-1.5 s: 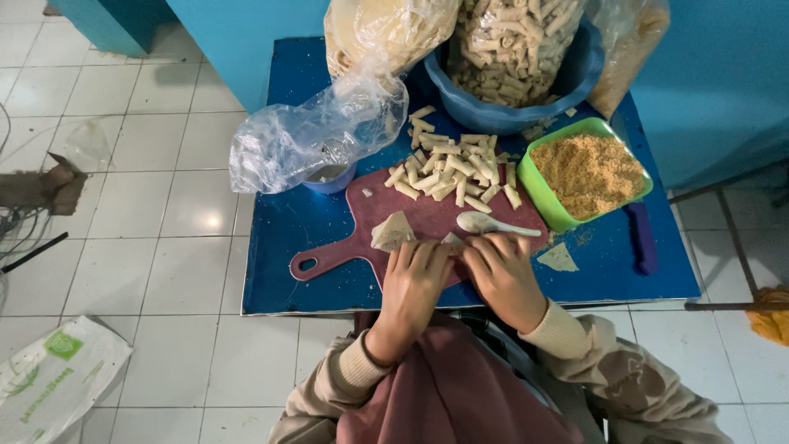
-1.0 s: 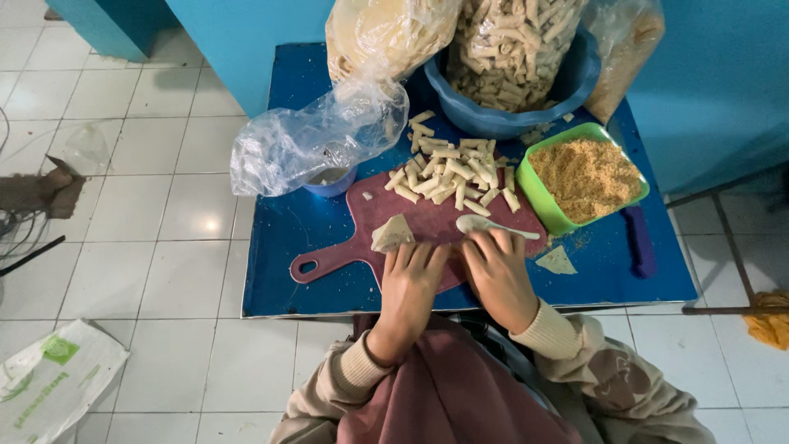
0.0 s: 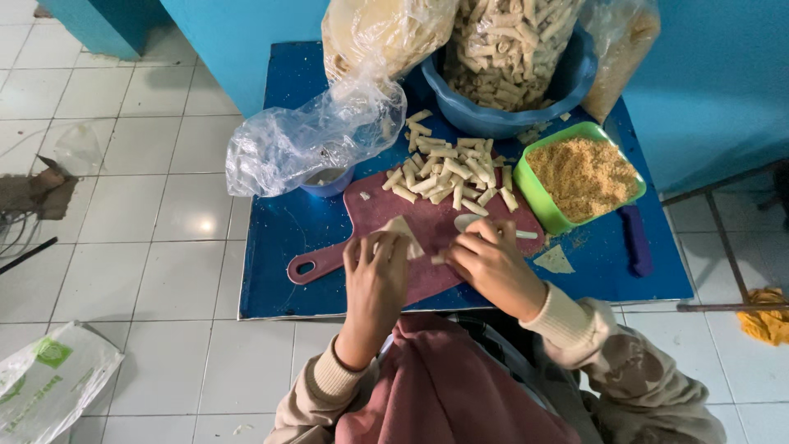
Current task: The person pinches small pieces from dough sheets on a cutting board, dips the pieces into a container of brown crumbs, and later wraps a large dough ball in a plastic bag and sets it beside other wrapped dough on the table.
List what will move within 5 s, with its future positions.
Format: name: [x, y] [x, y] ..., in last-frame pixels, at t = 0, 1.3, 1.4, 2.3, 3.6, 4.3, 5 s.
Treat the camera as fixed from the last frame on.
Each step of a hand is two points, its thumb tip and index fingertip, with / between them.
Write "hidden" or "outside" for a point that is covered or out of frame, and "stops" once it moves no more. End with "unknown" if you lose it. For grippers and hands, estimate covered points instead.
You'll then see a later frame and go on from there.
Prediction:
triangular dough wrapper piece: [399, 237] [436, 255] [436, 254] [444, 249] [432, 250] [444, 249] [446, 247]
white plastic spoon: [486, 227] [462, 236] [461, 232] [493, 224] stops
left hand: [401, 260]/[405, 239] [451, 295]/[463, 265] [452, 293]/[463, 264] [448, 289]/[462, 254] [435, 269]/[405, 249] [440, 262]/[428, 245] [443, 262]/[441, 250]
right hand: [451, 265]/[448, 252] [481, 257]/[462, 235] [479, 256]/[461, 232] [568, 206]/[576, 183] [448, 261]/[444, 246] [465, 258]/[470, 245] [462, 253]/[471, 245]

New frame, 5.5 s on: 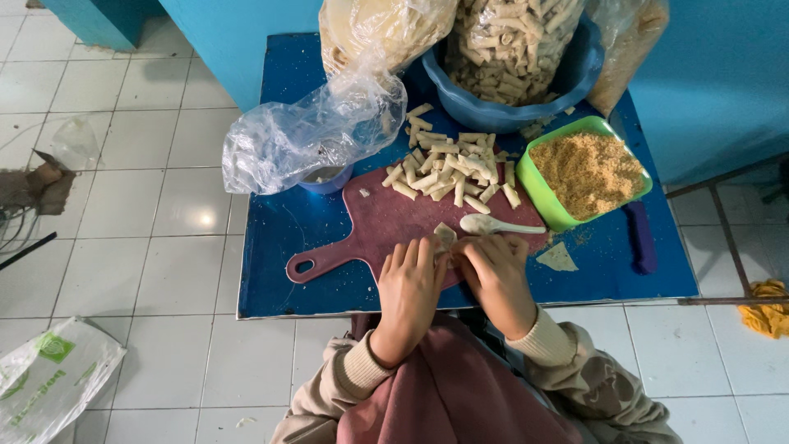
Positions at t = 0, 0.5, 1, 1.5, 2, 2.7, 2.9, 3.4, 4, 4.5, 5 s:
triangular dough wrapper piece: [444, 239] [443, 241] [443, 237] [445, 234] [442, 230] [438, 227] [438, 226] [435, 223] [438, 241] hidden hidden
stack of round dough sheets: [388, 23] [388, 23] [388, 23] [388, 23] [388, 23] [388, 23] [388, 23] [388, 23] [388, 23] [388, 23] [401, 12]
plastic bag containing dough: [365, 43] [365, 43] [365, 43] [365, 43] [365, 43] [365, 43] [365, 43] [365, 43] [365, 43] [365, 43] [392, 23]
left hand: [443, 256]/[433, 243] [434, 271]/[437, 251] [443, 262]/[437, 249] [440, 245]/[434, 233] [438, 254]/[440, 238] [430, 252]/[437, 229] [431, 250]/[435, 225] [416, 234]/[420, 207] [404, 194]/[406, 158] [418, 218]/[423, 176] [381, 49]/outside
right hand: [458, 261]/[456, 249] [456, 270]/[451, 252] [454, 253]/[457, 244] [457, 255]/[452, 237] [464, 251]/[456, 233] [458, 245]/[452, 227] [457, 240]/[451, 223] [449, 232]/[442, 216] [443, 244]/[440, 231] [487, 155]/[497, 155] outside

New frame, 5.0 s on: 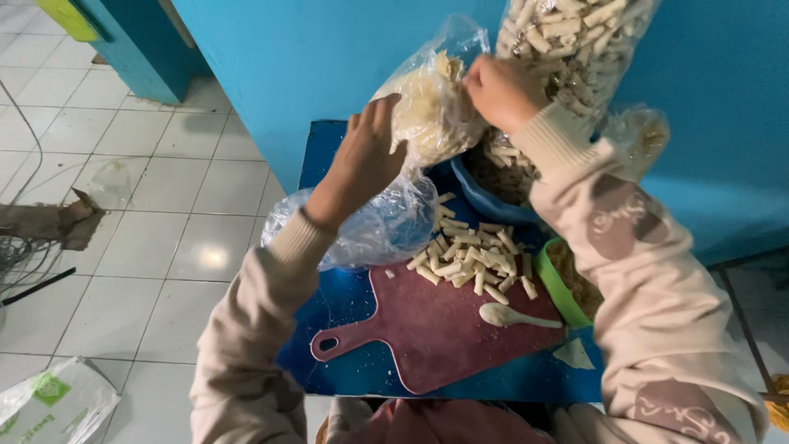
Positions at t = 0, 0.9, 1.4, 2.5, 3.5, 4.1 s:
stack of round dough sheets: [430, 111] [430, 114] [428, 119] [431, 122] [420, 116] [406, 104]
plastic bag containing dough: [423, 121] [422, 121] [421, 128] [419, 136] [410, 131] [397, 119]
left hand: [410, 140]/[399, 86] [430, 171]/[392, 98] [426, 184]/[391, 103] [401, 86]/[395, 87] [436, 133]/[400, 93] [431, 145]/[381, 93]
right hand: [466, 76]/[475, 83] [444, 80]/[468, 96] [431, 80]/[470, 76] [428, 85]/[454, 67] [418, 95]/[461, 62] [408, 78]/[435, 84]

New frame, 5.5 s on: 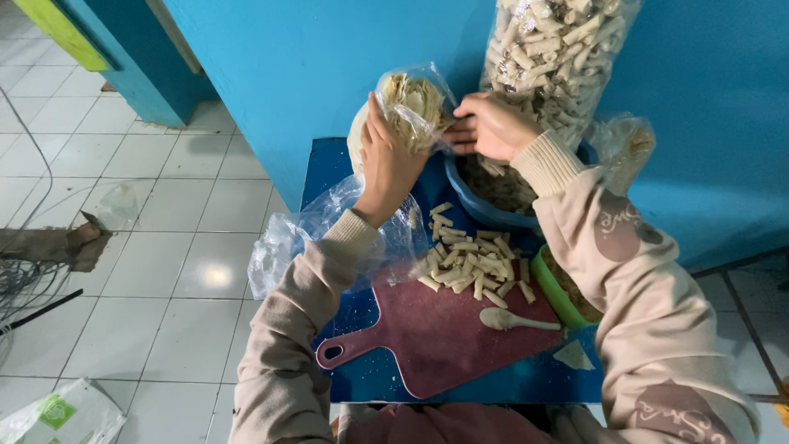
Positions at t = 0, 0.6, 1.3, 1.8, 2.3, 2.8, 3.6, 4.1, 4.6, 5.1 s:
stack of round dough sheets: [402, 118] [400, 117] [403, 118] [400, 116] [392, 113] [392, 112] [401, 123] [427, 130] stops
plastic bag containing dough: [394, 134] [393, 132] [395, 133] [393, 131] [387, 130] [387, 130] [395, 140] [411, 152] [410, 154] [406, 170]
left hand: [430, 144]/[369, 95] [429, 149]/[373, 100] [435, 155]/[379, 102] [431, 152]/[373, 100] [413, 147]/[359, 101] [406, 146]/[354, 97] [430, 150]/[384, 102] [395, 109]/[404, 113] [399, 107]/[403, 105] [384, 149]/[376, 114]
right hand: [456, 110]/[462, 111] [458, 122]/[456, 119] [459, 126]/[455, 108] [448, 107]/[456, 102] [447, 135]/[438, 118] [442, 142]/[441, 142] [426, 93]/[418, 108] [421, 100]/[438, 114] [417, 110]/[446, 99] [434, 104]/[446, 79]

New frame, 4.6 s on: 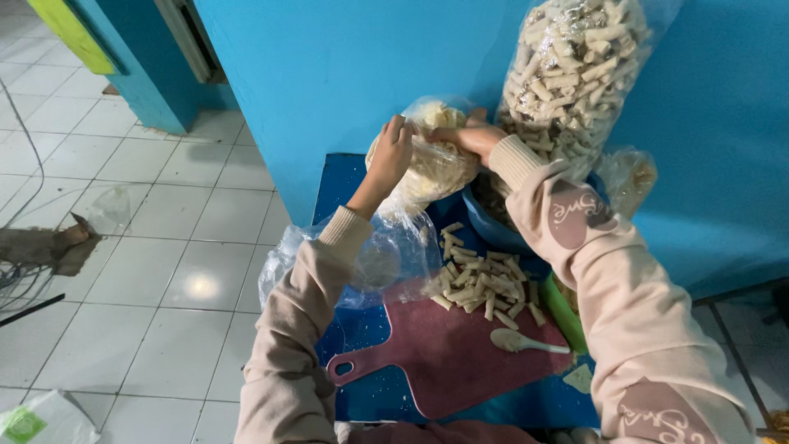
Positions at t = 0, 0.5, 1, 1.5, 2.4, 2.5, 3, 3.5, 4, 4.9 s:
stack of round dough sheets: [428, 150] [433, 151] [441, 122] [518, 61] [521, 323] [510, 336] [511, 326] [509, 345] [515, 337] [497, 337]
plastic bag containing dough: [415, 174] [410, 189] [410, 204] [400, 186] [393, 174] [393, 174] [393, 174] [384, 167] [400, 165] [397, 163]
left hand: [408, 128]/[411, 126] [390, 167]/[384, 133] [414, 188]/[392, 124] [416, 166]/[436, 122] [514, 317]/[495, 248] [507, 329]/[469, 257] [437, 218]/[438, 196] [413, 189]/[396, 148] [434, 228]/[426, 211] [403, 192]/[384, 137]
right hand: [426, 132]/[452, 122] [443, 127]/[454, 104] [447, 114]/[466, 73] [586, 24]/[564, 18] [608, 305]/[542, 281] [588, 330]/[534, 300] [558, 337]/[532, 312] [565, 357]/[532, 336] [568, 353]/[541, 329] [550, 351]/[522, 328]

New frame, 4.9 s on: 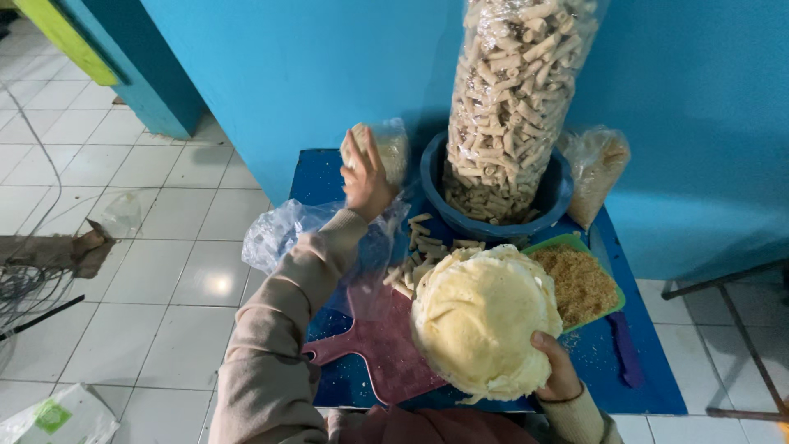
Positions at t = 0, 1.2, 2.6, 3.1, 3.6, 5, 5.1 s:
stack of round dough sheets: [486, 323] [486, 300] [473, 295] [458, 331] [473, 329] [406, 335] [406, 334]
plastic bag containing dough: [377, 155] [396, 184] stops
empty clear plastic bag: [319, 242] [338, 239] [419, 226] [431, 249] [419, 226] [377, 255] [377, 255]
left hand: [390, 183]/[367, 130] [347, 251]/[350, 238] [423, 328]/[422, 304] [421, 348]/[446, 315] [425, 336]/[410, 313] [344, 329]/[339, 320] [345, 333]/[340, 322]
right hand: [537, 336]/[511, 314] [549, 317]/[516, 291] [503, 327]/[486, 294] [489, 345]/[474, 314] [478, 363]/[496, 332] [397, 384]/[377, 360] [390, 387]/[375, 364]

